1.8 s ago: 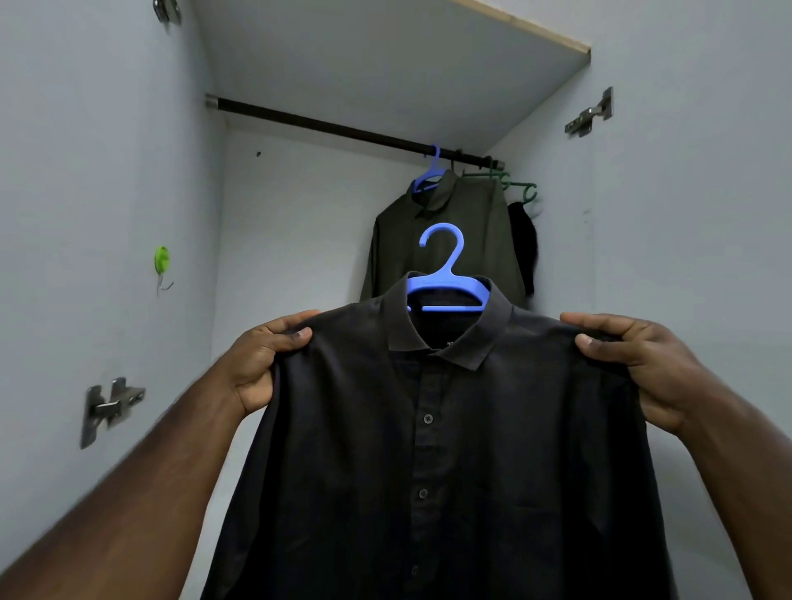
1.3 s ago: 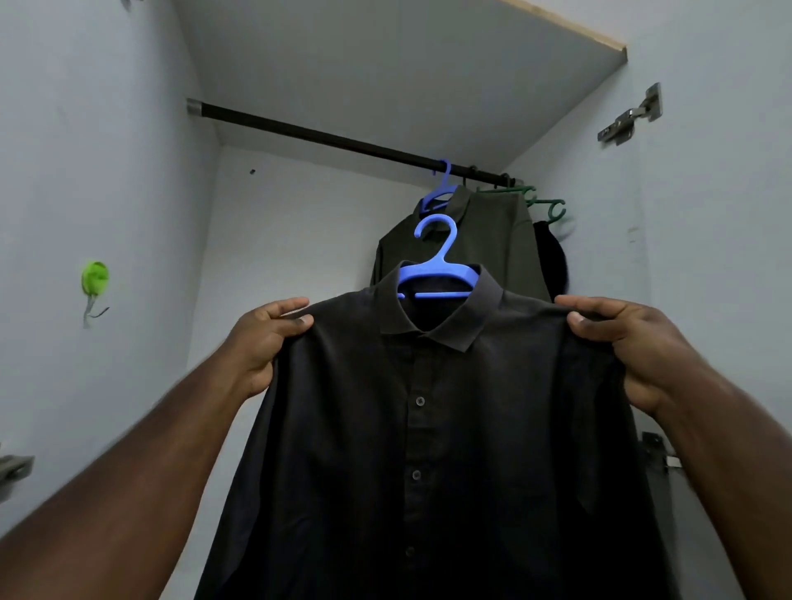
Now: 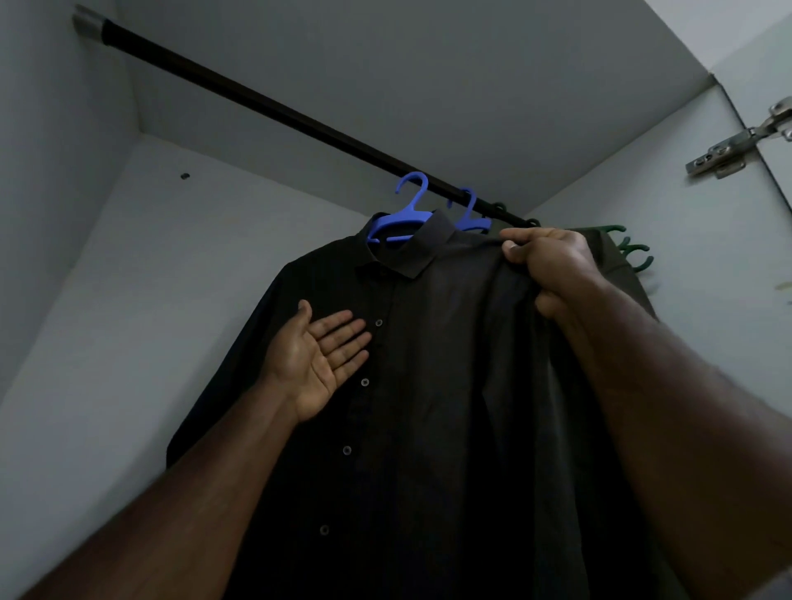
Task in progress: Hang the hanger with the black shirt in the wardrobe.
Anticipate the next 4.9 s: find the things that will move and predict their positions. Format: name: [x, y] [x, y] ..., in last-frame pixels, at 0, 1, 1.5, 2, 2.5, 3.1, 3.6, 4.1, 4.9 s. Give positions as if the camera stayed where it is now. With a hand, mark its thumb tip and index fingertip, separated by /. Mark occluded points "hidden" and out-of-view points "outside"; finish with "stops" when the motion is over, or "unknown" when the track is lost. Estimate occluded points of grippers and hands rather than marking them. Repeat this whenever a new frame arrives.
black button-up shirt on blue hanger: [408, 433] [428, 407] [476, 501] [476, 501] [530, 509] outside outside outside [474, 547]
left hand: [307, 300]/[351, 315] [369, 290]/[405, 306] [431, 403]/[448, 388] outside outside unknown
right hand: [503, 248]/[500, 229] [507, 236]/[512, 229] [717, 357]/[715, 339] outside outside unknown

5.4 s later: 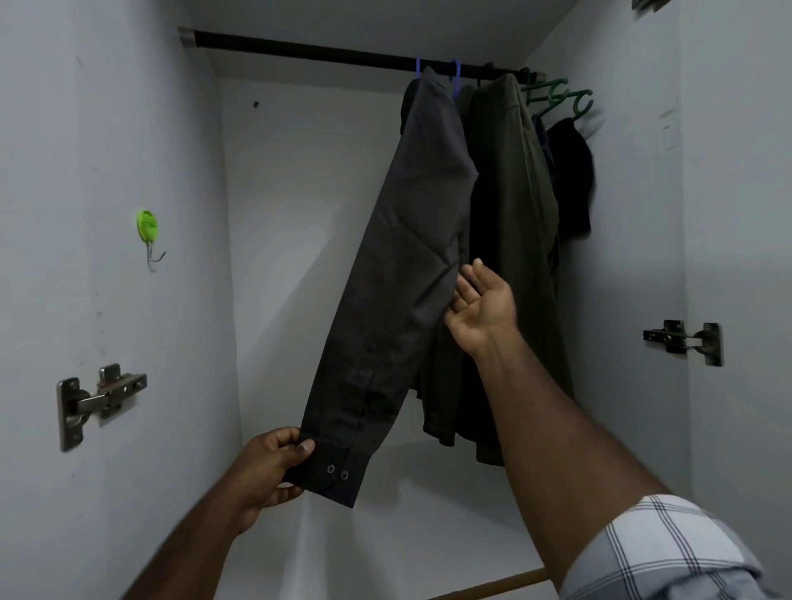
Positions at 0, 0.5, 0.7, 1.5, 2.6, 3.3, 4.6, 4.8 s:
black button-up shirt on blue hanger: [408, 272] [408, 269] [410, 267] [425, 257] [448, 265] [477, 258] stops
left hand: [313, 444]/[319, 448] [319, 438]/[325, 439] [320, 435]/[326, 436] [353, 422]/[356, 422] [442, 411]/[442, 409] [488, 410]/[493, 409] [355, 333]/[344, 330] [364, 329]/[353, 327]
right hand: [465, 264]/[453, 267] [469, 248]/[464, 242] [467, 248]/[477, 237] [473, 377]/[477, 369] [483, 390]/[484, 390] [603, 366]/[609, 358] [387, 314]/[388, 301] [388, 312]/[390, 298]

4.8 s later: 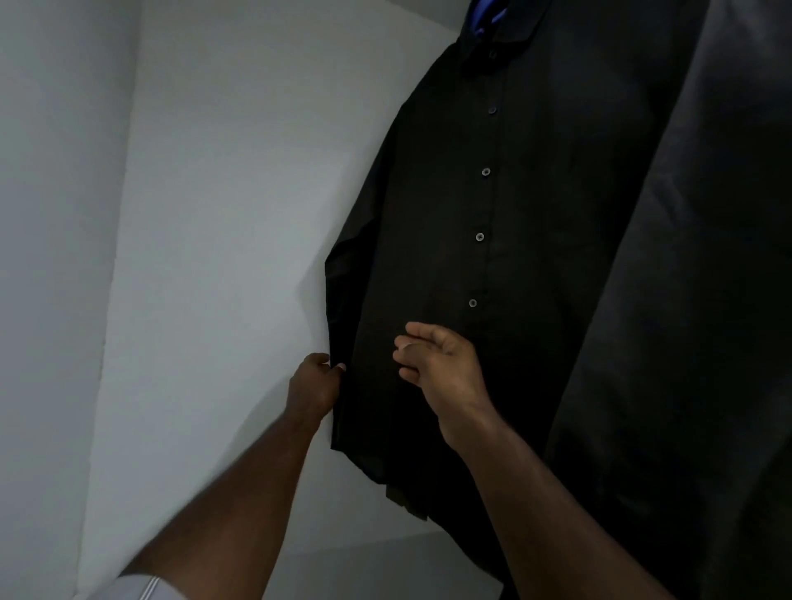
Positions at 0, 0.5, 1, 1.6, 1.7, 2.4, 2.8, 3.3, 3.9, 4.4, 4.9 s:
black button-up shirt on blue hanger: [526, 272] [519, 274] [526, 283] [556, 288] [559, 286] [536, 290] [535, 284] [535, 283] [545, 285] [534, 290] [525, 296]
left hand: [342, 361]/[323, 355] [314, 359]/[317, 360] [291, 400]/[304, 381] [274, 339]/[310, 377] [272, 340]/[306, 376] [166, 343]/[180, 345] [77, 283]/[89, 287] [91, 278]/[103, 289] [143, 351]/[174, 367] [199, 439]/[224, 435] [197, 481]/[206, 448]
right hand: [404, 347]/[407, 321] [399, 355]/[402, 331] [290, 329]/[292, 333] [321, 330]/[316, 323] [329, 328]/[322, 321] [316, 348]/[312, 346] [254, 342]/[257, 345] [113, 361]/[108, 325] [237, 362]/[241, 330] [273, 378]/[280, 344] [310, 422]/[307, 410]

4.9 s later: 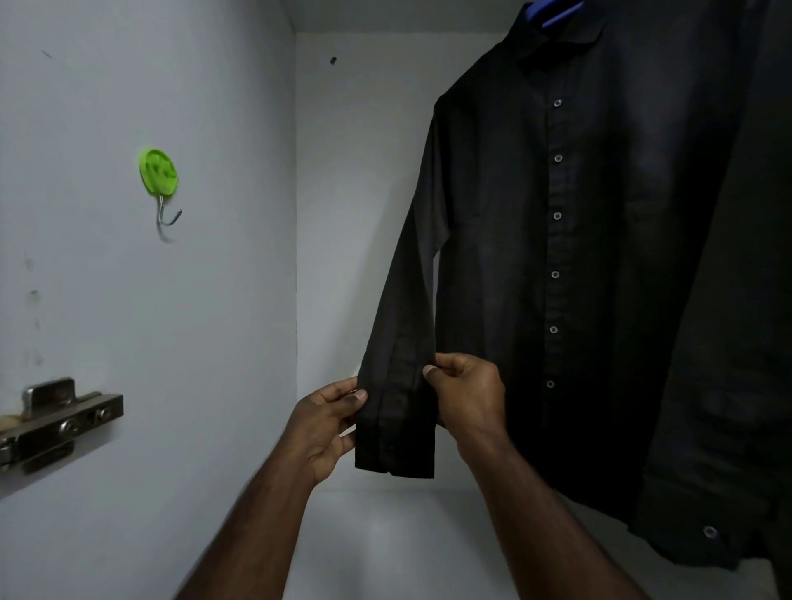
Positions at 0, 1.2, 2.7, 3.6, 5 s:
black button-up shirt on blue hanger: [582, 266] [600, 256] [619, 261] [615, 261] [618, 294]
left hand: [365, 399]/[367, 383] [390, 372]/[408, 378] [454, 416]/[456, 413] [485, 412]/[494, 400] [490, 444]/[468, 375]
right hand: [426, 365]/[423, 358] [399, 375]/[392, 366] [512, 382]/[516, 367] [505, 395]/[506, 370] [496, 438]/[506, 373]

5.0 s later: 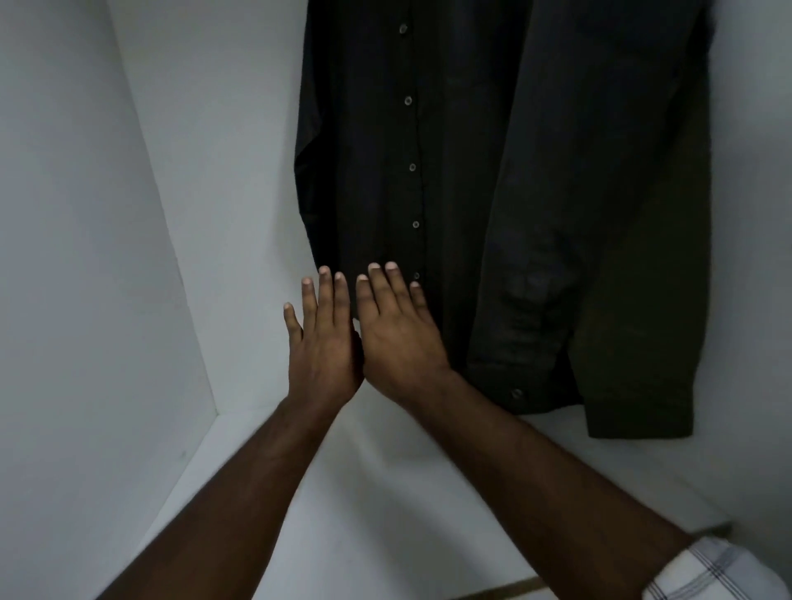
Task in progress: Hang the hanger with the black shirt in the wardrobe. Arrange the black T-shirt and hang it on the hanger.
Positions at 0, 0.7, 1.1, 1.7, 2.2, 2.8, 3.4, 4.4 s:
left hand: [366, 339]/[334, 277] [645, 443]/[581, 311] unknown
right hand: [360, 332]/[365, 269] [654, 457]/[681, 332] unknown

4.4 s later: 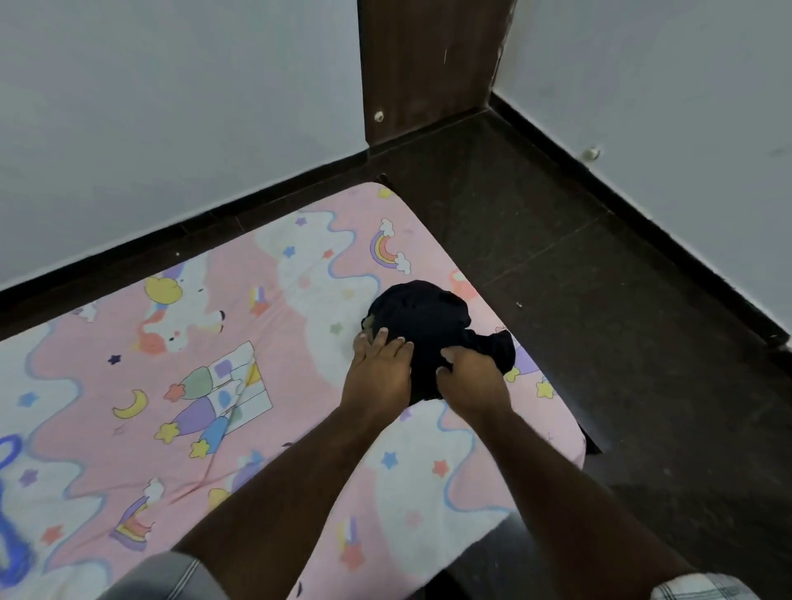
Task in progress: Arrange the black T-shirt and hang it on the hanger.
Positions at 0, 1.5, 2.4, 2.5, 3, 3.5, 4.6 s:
black T-shirt: [427, 328] [391, 362] outside outside outside outside outside
left hand: [400, 371]/[402, 344] [315, 319]/[330, 320] outside outside outside outside outside
right hand: [446, 370]/[445, 356] [376, 295]/[369, 288] outside outside/[7, 437] outside/[145, 598] outside [52, 529]/[60, 511]

